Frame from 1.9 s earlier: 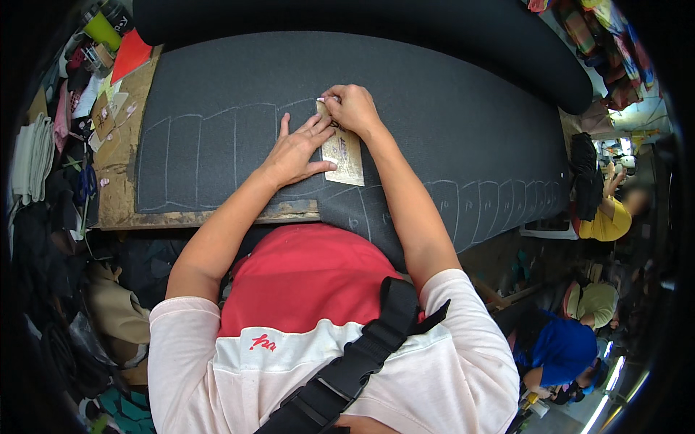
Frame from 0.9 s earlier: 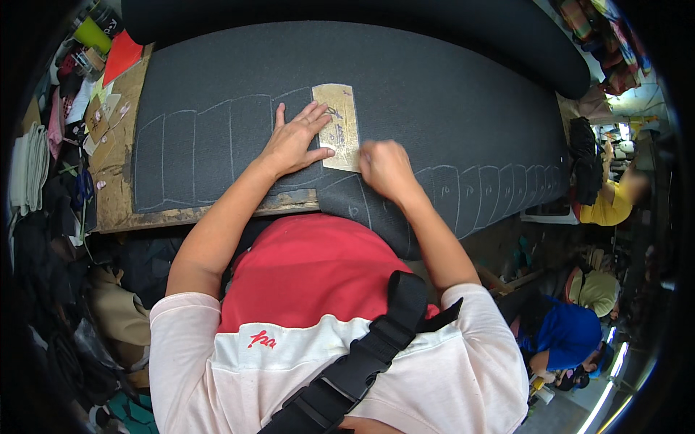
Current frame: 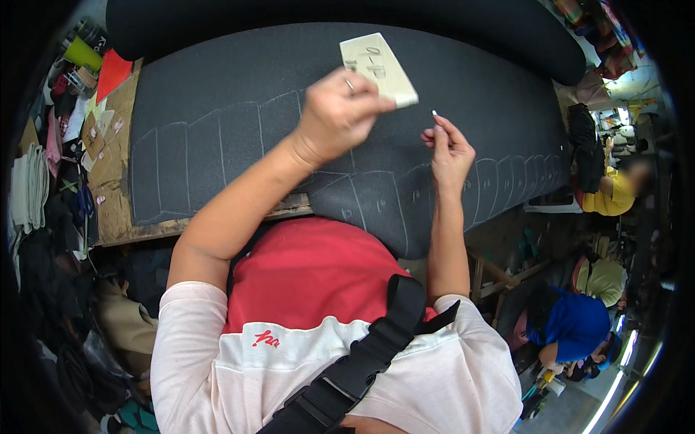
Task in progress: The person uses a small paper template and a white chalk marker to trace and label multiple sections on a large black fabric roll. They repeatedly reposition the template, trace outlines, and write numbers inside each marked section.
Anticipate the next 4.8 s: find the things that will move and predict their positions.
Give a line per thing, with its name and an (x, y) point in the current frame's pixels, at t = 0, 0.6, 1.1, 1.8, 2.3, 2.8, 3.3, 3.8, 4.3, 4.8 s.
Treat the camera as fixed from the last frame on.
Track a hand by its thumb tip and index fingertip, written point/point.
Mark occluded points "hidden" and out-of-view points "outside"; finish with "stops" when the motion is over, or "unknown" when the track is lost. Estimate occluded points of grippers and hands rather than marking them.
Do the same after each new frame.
small paper template: (378, 71) (367, 125) (368, 129) (367, 125) (367, 124) (285, 94) (136, 145) (144, 153) (252, 95) (385, 105)
white chalk marker: (435, 115) (387, 108) (358, 86) (374, 166) (389, 132) (418, 124) (402, 117) (400, 119) (401, 121) (410, 120)
left hand: (366, 113)/(378, 105) (356, 154)/(349, 113) (357, 157)/(352, 118) (357, 155)/(353, 117) (358, 134)/(354, 98) (232, 93)/(233, 82) (127, 176)/(126, 167) (135, 176)/(135, 162) (231, 118)/(234, 101) (368, 132)/(358, 135)
right hand: (434, 127)/(430, 117) (392, 111)/(391, 104) (358, 84)/(358, 84) (377, 166)/(377, 165) (393, 130)/(393, 129) (419, 127)/(417, 122) (405, 122)/(403, 117) (402, 123)/(401, 117) (403, 123)/(402, 118) (416, 124)/(415, 116)

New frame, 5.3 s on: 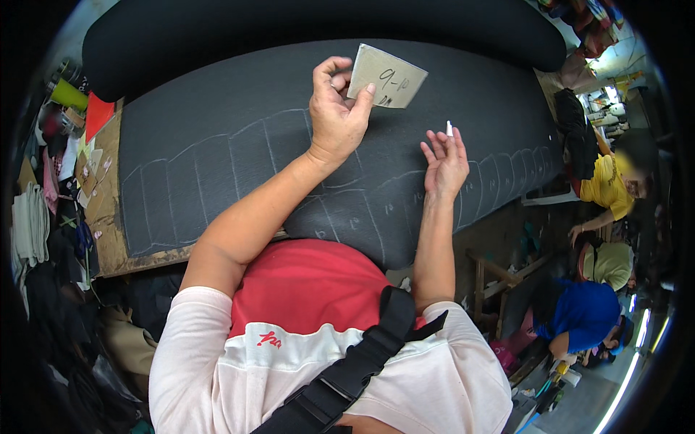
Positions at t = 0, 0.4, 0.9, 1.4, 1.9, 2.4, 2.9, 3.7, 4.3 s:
small paper template: (386, 78) (382, 114) (368, 133) (369, 138) (369, 134) stops
white chalk marker: (450, 129) (441, 128) (393, 136) (353, 97) (397, 160) (431, 156) (444, 124) (442, 128) (447, 131)
left hand: (371, 85)/(353, 65) (382, 152)/(395, 137) (367, 159)/(358, 122) (368, 161)/(357, 122) (367, 161)/(357, 122) (369, 161)/(357, 119) (162, 146)/(136, 144) (161, 291)/(162, 300) (213, 289)/(210, 299)
right hand: (451, 136)/(450, 127) (440, 133)/(439, 128) (391, 142)/(396, 129) (360, 93)/(361, 92) (397, 154)/(399, 157) (433, 154)/(434, 152) (438, 132)/(443, 125) (435, 136)/(440, 130) (439, 141)/(446, 133)

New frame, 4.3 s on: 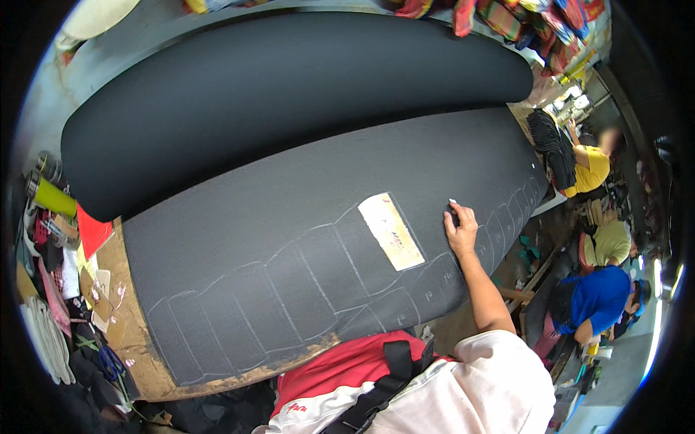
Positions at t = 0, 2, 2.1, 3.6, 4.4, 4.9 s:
small paper template: (391, 231) (388, 235) (385, 233) (427, 208) (434, 218) (401, 229)
white chalk marker: (453, 202) (359, 188) (356, 187) (451, 164) (446, 192) (409, 190)
left hand: (252, 385)/(249, 393) (231, 366)/(224, 362) (242, 360)/(233, 357) (246, 126)/(253, 159) (390, 259)/(371, 217) (402, 255)/(379, 214)
right hand: (447, 214)/(452, 204) (378, 241)/(363, 190) (375, 241)/(356, 190) (438, 204)/(448, 170) (432, 232)/(436, 197) (415, 196)/(410, 190)

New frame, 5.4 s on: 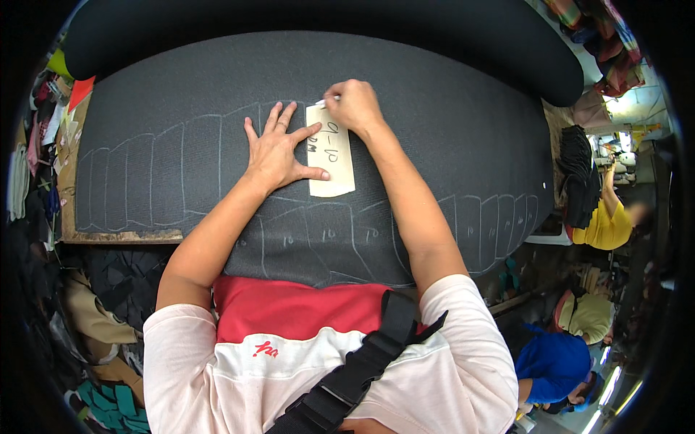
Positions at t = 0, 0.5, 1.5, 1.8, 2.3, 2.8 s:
small paper template: (329, 150) (330, 147) (364, 145) (368, 150) stops
white chalk marker: (324, 102) (357, 175) (392, 143) (400, 144) (382, 102) (397, 194)
left hand: (325, 184)/(315, 128) (325, 183)/(314, 126) (363, 196)/(367, 164) (360, 185)/(366, 141) stops
right hand: (330, 97)/(329, 97) (361, 174)/(362, 175) (394, 155)/(397, 144) (398, 141)/(399, 136) (378, 102)/(380, 102) (394, 192)/(397, 191)

